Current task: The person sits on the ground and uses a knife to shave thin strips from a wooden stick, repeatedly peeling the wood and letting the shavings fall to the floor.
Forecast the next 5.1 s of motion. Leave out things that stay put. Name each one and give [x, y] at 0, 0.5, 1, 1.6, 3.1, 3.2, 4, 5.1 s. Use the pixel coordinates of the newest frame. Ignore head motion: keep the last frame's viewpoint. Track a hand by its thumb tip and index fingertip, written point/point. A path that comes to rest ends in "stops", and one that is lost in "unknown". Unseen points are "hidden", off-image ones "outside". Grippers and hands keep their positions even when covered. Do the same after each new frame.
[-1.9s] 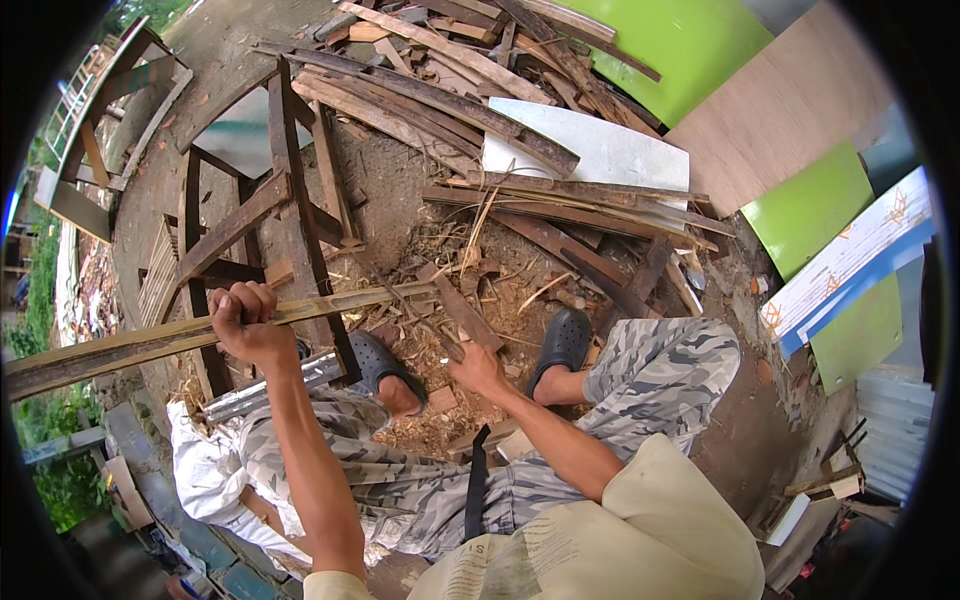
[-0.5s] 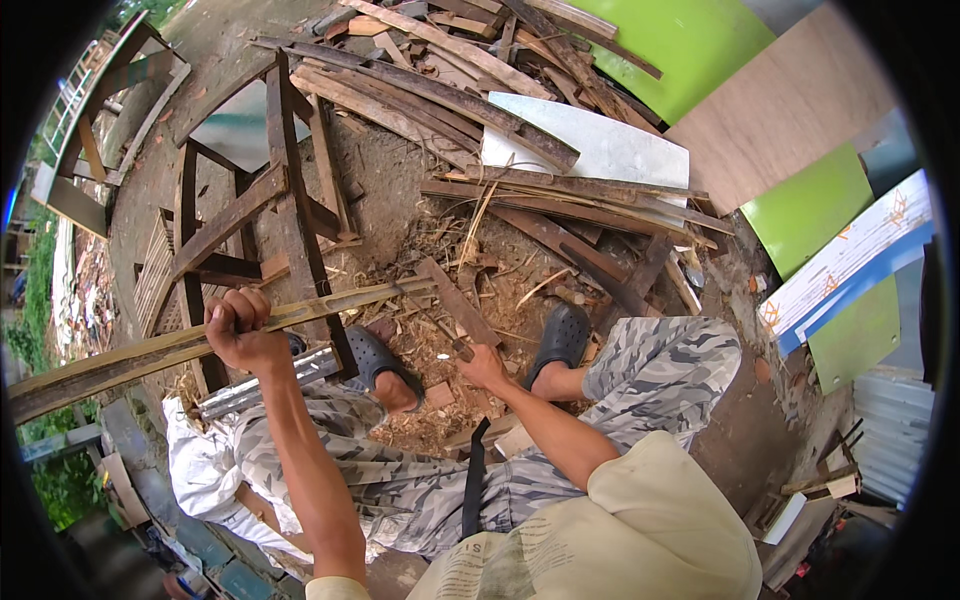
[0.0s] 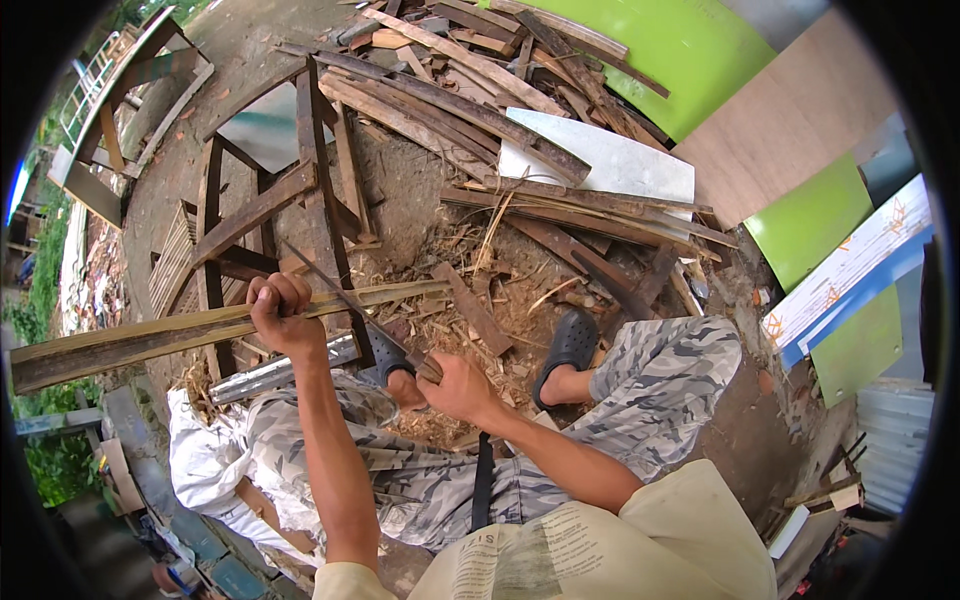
long flat wooden stick: [285, 312] [281, 314] [304, 307] [292, 291] [313, 293] [309, 296] [255, 309] [236, 324]
long knife with wooden handle: [367, 318] [406, 339] [427, 337] [408, 315] [449, 332] [448, 333] [506, 282] [526, 243]
left hand: [264, 286]/[273, 307] [274, 283]/[283, 306] [271, 281]/[280, 304] [278, 257]/[284, 283] [259, 266]/[266, 291] [257, 267]/[265, 291] [175, 330]/[227, 310] [207, 355]/[263, 311]
right hand: [421, 378]/[427, 371] [444, 392]/[455, 390] [455, 386]/[466, 388] [445, 372]/[450, 371] [470, 365]/[481, 365] [467, 364]/[479, 363] [510, 315]/[523, 310] [532, 319]/[546, 311]

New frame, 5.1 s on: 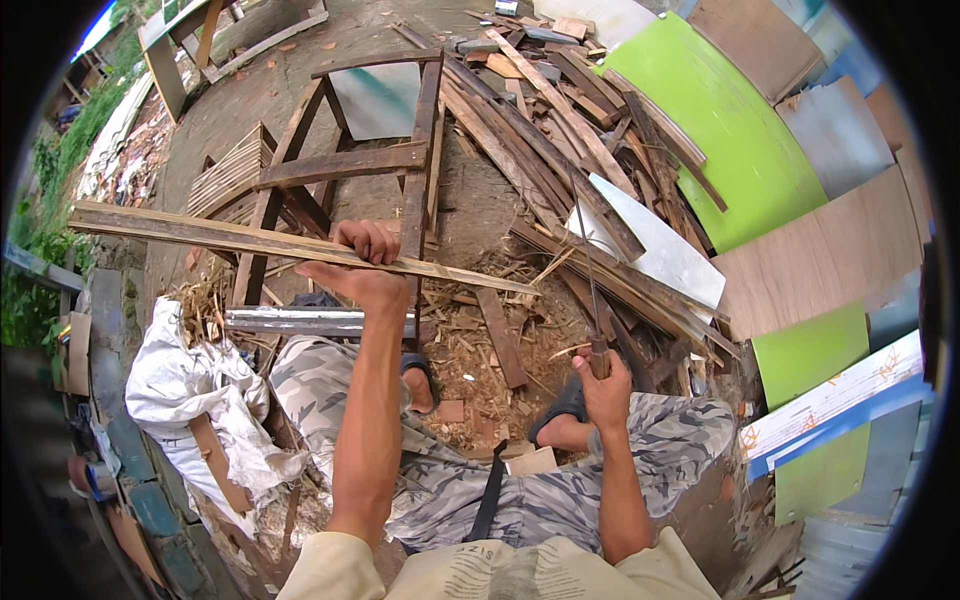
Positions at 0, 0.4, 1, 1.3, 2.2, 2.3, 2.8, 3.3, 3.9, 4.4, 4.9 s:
long flat wooden stick: [330, 253] [346, 253] [357, 262] [371, 292] [402, 292] [407, 290] [433, 287] [444, 281] [429, 281] [431, 278] [435, 276]
long knife with wooden handle: [593, 294] [598, 295] [579, 313] [567, 313] [419, 324] [438, 323] [449, 321] [477, 330] [445, 325] [451, 320] [472, 328]
left hand: [286, 269]/[358, 254] [312, 263]/[379, 260] [274, 282]/[343, 236] [270, 228]/[304, 279] [304, 233]/[333, 282] [317, 233]/[342, 280] [371, 245]/[380, 282] [381, 238]/[392, 275] [362, 238]/[374, 272] [377, 232]/[384, 259] [382, 233]/[389, 262]
right hand: [577, 359]/[587, 356] [581, 362]/[588, 365] [564, 359]/[570, 360] [554, 362]/[564, 356] [465, 422]/[477, 423] [466, 417]/[477, 418] [479, 411]/[489, 411] [485, 397]/[493, 400] [479, 399]/[488, 398] [487, 388]/[495, 387] [484, 399]/[491, 401]

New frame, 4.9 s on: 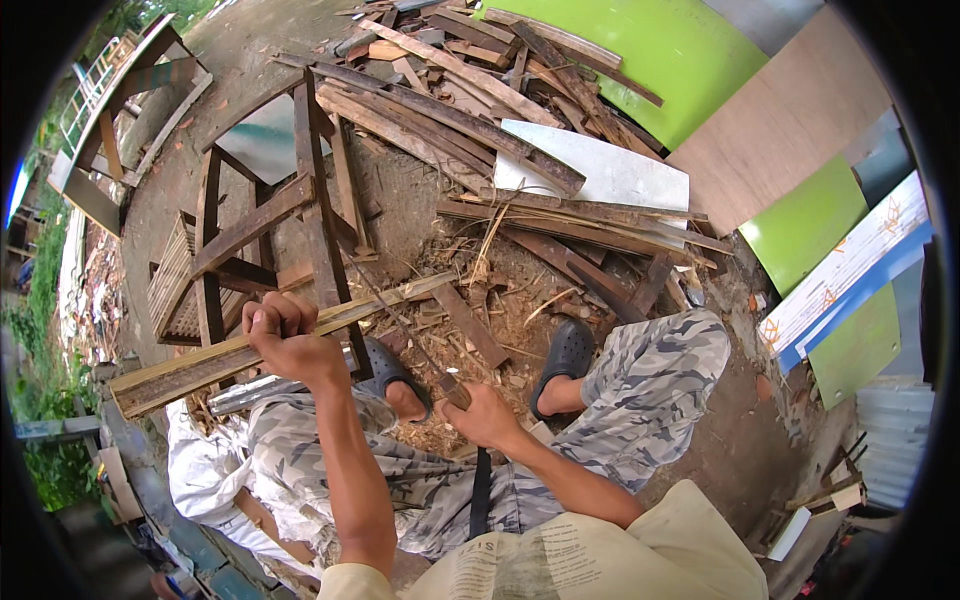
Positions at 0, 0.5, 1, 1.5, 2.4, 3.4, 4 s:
long flat wooden stick: [319, 321] [322, 314] [327, 317] [308, 326] [268, 411] [288, 387] [279, 390]
long knife with wooden handle: [410, 336] [395, 324] [424, 320] [454, 312] [394, 349] [377, 356] [415, 350]
left hand: [253, 308]/[273, 328] [249, 305]/[268, 326] [249, 311]/[268, 333] [239, 323]/[256, 342] [186, 438]/[213, 442] [188, 412]/[212, 420] [178, 404]/[204, 414]
right hand: [445, 402]/[457, 400] [441, 394]/[453, 389] [459, 377]/[469, 374] [481, 367]/[490, 365] [447, 420]/[457, 412] [434, 435]/[447, 427] [446, 420]/[460, 417]

